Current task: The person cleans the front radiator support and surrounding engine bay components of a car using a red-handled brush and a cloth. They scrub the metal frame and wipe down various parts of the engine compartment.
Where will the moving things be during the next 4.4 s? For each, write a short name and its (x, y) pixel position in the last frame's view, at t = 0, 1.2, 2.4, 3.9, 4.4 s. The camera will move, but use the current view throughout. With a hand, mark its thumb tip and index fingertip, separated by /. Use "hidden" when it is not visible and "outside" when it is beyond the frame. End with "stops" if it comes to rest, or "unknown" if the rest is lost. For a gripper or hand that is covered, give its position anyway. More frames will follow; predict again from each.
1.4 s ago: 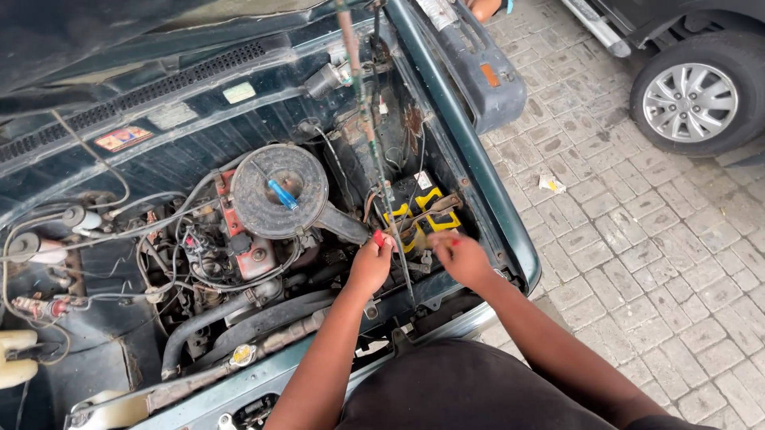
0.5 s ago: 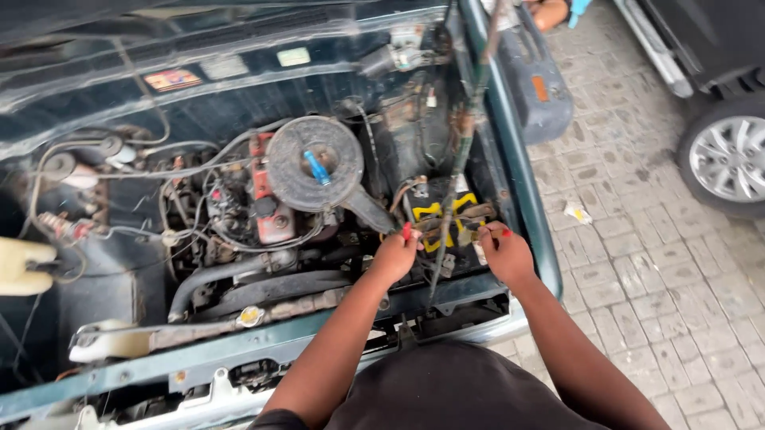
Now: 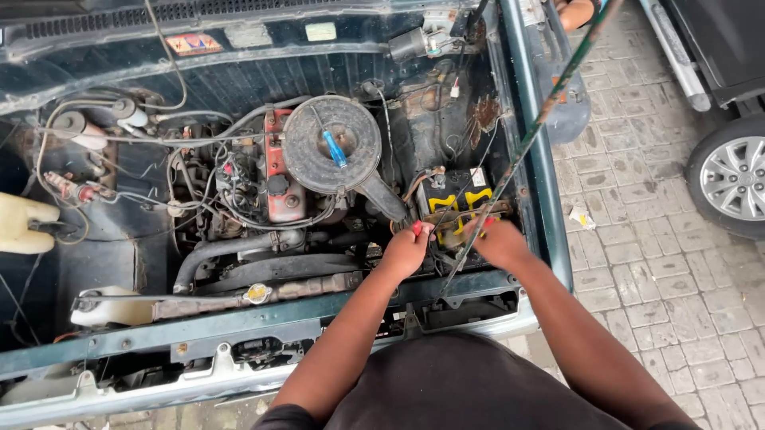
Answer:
red-handled brush with pale bristles: (475, 228) (447, 192) (475, 169) (506, 185) (491, 190)
red-handled brush with dark bristles: (418, 229) (414, 249) stops
left hand: (438, 227)/(431, 239) (417, 249)/(427, 241) (418, 244)/(430, 241) stops
right hand: (462, 235)/(476, 254) (444, 189)/(451, 189) (471, 167)/(472, 176) (503, 188)/(510, 189) (491, 198)/(498, 209)

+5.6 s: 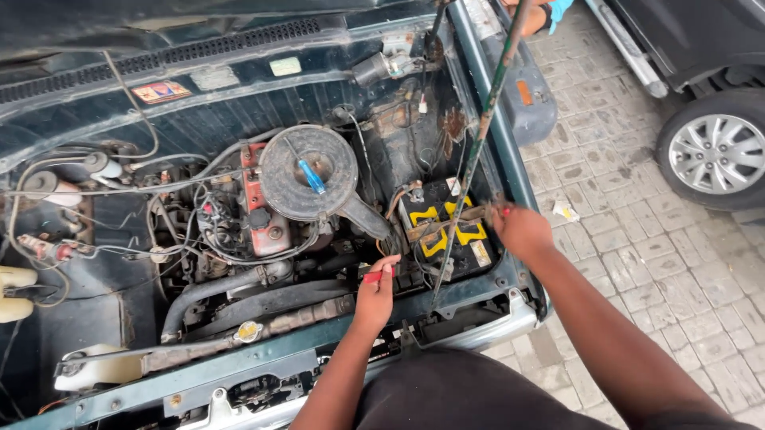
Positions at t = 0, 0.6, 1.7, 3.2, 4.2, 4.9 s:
red-handled brush with pale bristles: (500, 211) (521, 209) (533, 306) (452, 333) (474, 316) (528, 251)
red-handled brush with dark bristles: (379, 275) (374, 287) (376, 288) (368, 323) (363, 329) (415, 359)
left hand: (385, 266)/(400, 256) (372, 283)/(385, 266) (375, 283)/(387, 267) (368, 317)/(384, 301) (360, 324)/(375, 309) (424, 356)/(440, 340)
right hand: (489, 217)/(510, 232) (514, 209)/(516, 207) (526, 308)/(523, 302) (454, 333)/(441, 326) (481, 320)/(463, 309) (526, 254)/(520, 237)

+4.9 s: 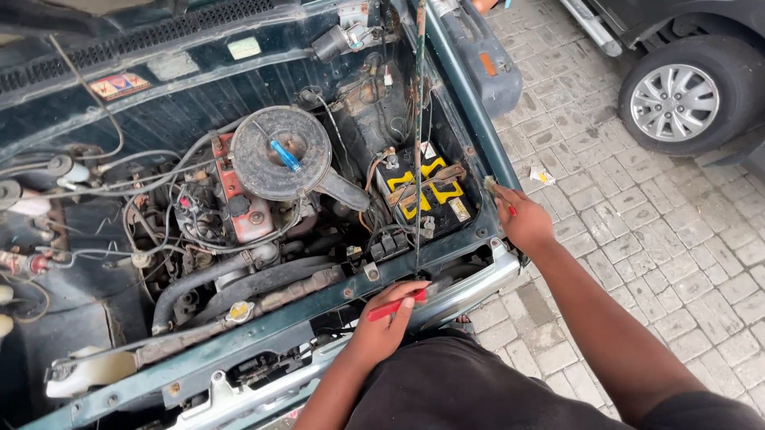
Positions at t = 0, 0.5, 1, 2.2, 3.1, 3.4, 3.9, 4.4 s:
red-handled brush with pale bristles: (502, 198) (503, 224) (505, 207) (489, 210) (469, 194) (462, 196) (432, 174) (481, 178)
red-handled brush with dark bristles: (404, 303) (450, 257) (443, 249) (440, 254) (436, 264) (434, 265) (432, 268) (437, 263)
left hand: (411, 297)/(426, 284) (456, 249)/(462, 239) (448, 240)/(451, 230) (443, 242)/(447, 231) (441, 253)/(442, 243) (438, 255)/(441, 242) (438, 256)/(441, 245) (441, 253)/(445, 240)
right hand: (500, 201)/(494, 187) (498, 227)/(499, 228) (501, 207)/(501, 213) (486, 215)/(484, 220) (458, 196)/(461, 201) (457, 195)/(453, 197) (423, 179)/(437, 196) (470, 181)/(475, 197)

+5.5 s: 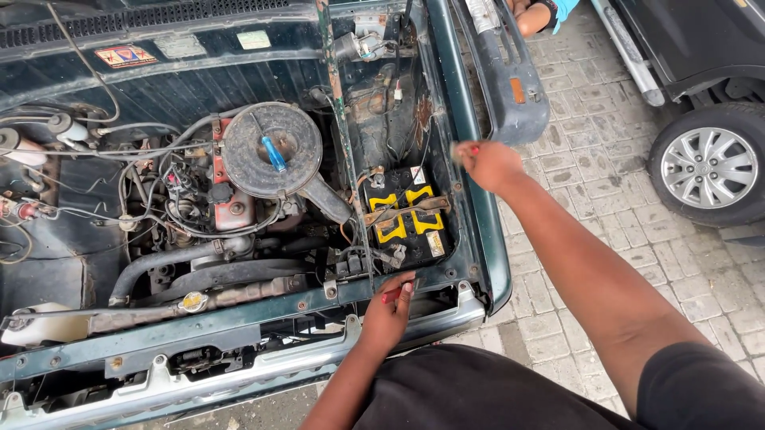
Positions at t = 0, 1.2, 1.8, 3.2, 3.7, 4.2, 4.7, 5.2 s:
red-handled brush with pale bristles: (466, 150) (455, 128) (445, 107) (447, 151) (472, 208) (484, 272) (486, 305) (481, 327)
red-handled brush with dark bristles: (397, 293) (395, 285) (401, 288) (395, 288) (399, 287) (411, 287) (411, 293) (406, 303)
left hand: (404, 283)/(413, 272) (404, 275)/(410, 265) (410, 280)/(417, 271) (401, 278)/(411, 268) (406, 275)/(417, 266) (418, 277)/(428, 270) (417, 283)/(425, 275) (414, 295)/(424, 286)
right hand: (454, 156)/(474, 170) (452, 124)/(464, 145) (445, 103)/(456, 129) (440, 152)/(464, 165) (467, 210)/(468, 207) (476, 277)/(477, 270) (481, 307)/(474, 303) (474, 330)/(467, 332)

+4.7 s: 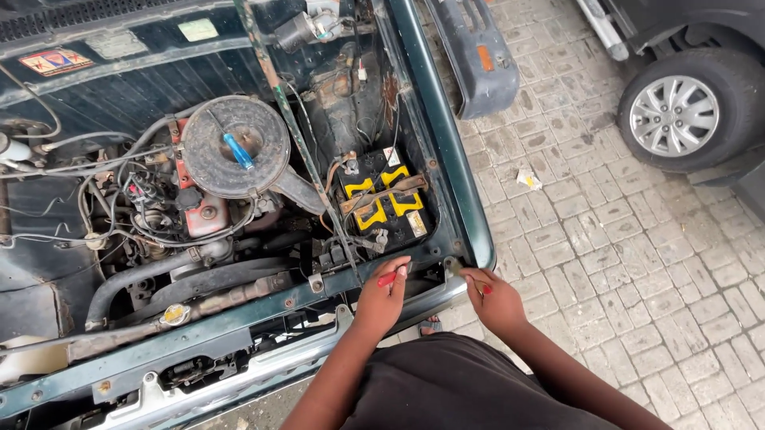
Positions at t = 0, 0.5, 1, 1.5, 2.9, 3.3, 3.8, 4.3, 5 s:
red-handled brush with pale bristles: (471, 278) (469, 300) (469, 294) (465, 295) (409, 280) (394, 292) (378, 308) (372, 308) (351, 324)
red-handled brush with dark bristles: (394, 276) (391, 287) (381, 292) (372, 304) (308, 316) (301, 313) (294, 316) (299, 322) (289, 320)
left hand: (399, 266)/(407, 256) (398, 278)/(407, 267) (386, 283)/(395, 270) (375, 295)/(386, 281) (314, 309)/(327, 311) (307, 307)/(321, 310) (299, 309)/(311, 313) (306, 320)/(318, 312) (299, 319)/(307, 311)
right hand: (466, 280)/(459, 278) (462, 304)/(456, 306) (469, 292)/(458, 287) (463, 292)/(453, 290) (406, 286)/(419, 296) (387, 293)/(397, 291) (374, 312)/(370, 301) (372, 316)/(373, 309) (355, 327)/(350, 326)

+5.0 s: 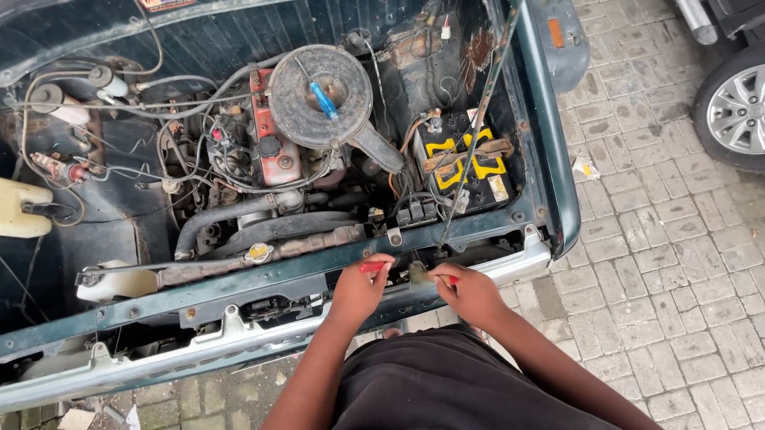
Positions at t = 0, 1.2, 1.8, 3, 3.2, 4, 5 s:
red-handled brush with pale bristles: (435, 277) (400, 278) (390, 277) (371, 253) (373, 246) (315, 211) (284, 242)
red-handled brush with dark bristles: (377, 266) (400, 312) (388, 303) (306, 261) (310, 258) (278, 235) (234, 285)
left hand: (387, 266)/(393, 259) (399, 318)/(395, 315) (387, 316)/(385, 310) (310, 255)/(320, 247) (319, 255)/(326, 248) (288, 233)/(290, 232) (241, 280)/(246, 270)
right hand: (439, 280)/(434, 279) (403, 284)/(399, 282) (386, 277)/(381, 277) (376, 259)/(367, 253) (374, 251)/(365, 247) (310, 208)/(330, 231) (282, 236)/(304, 245)

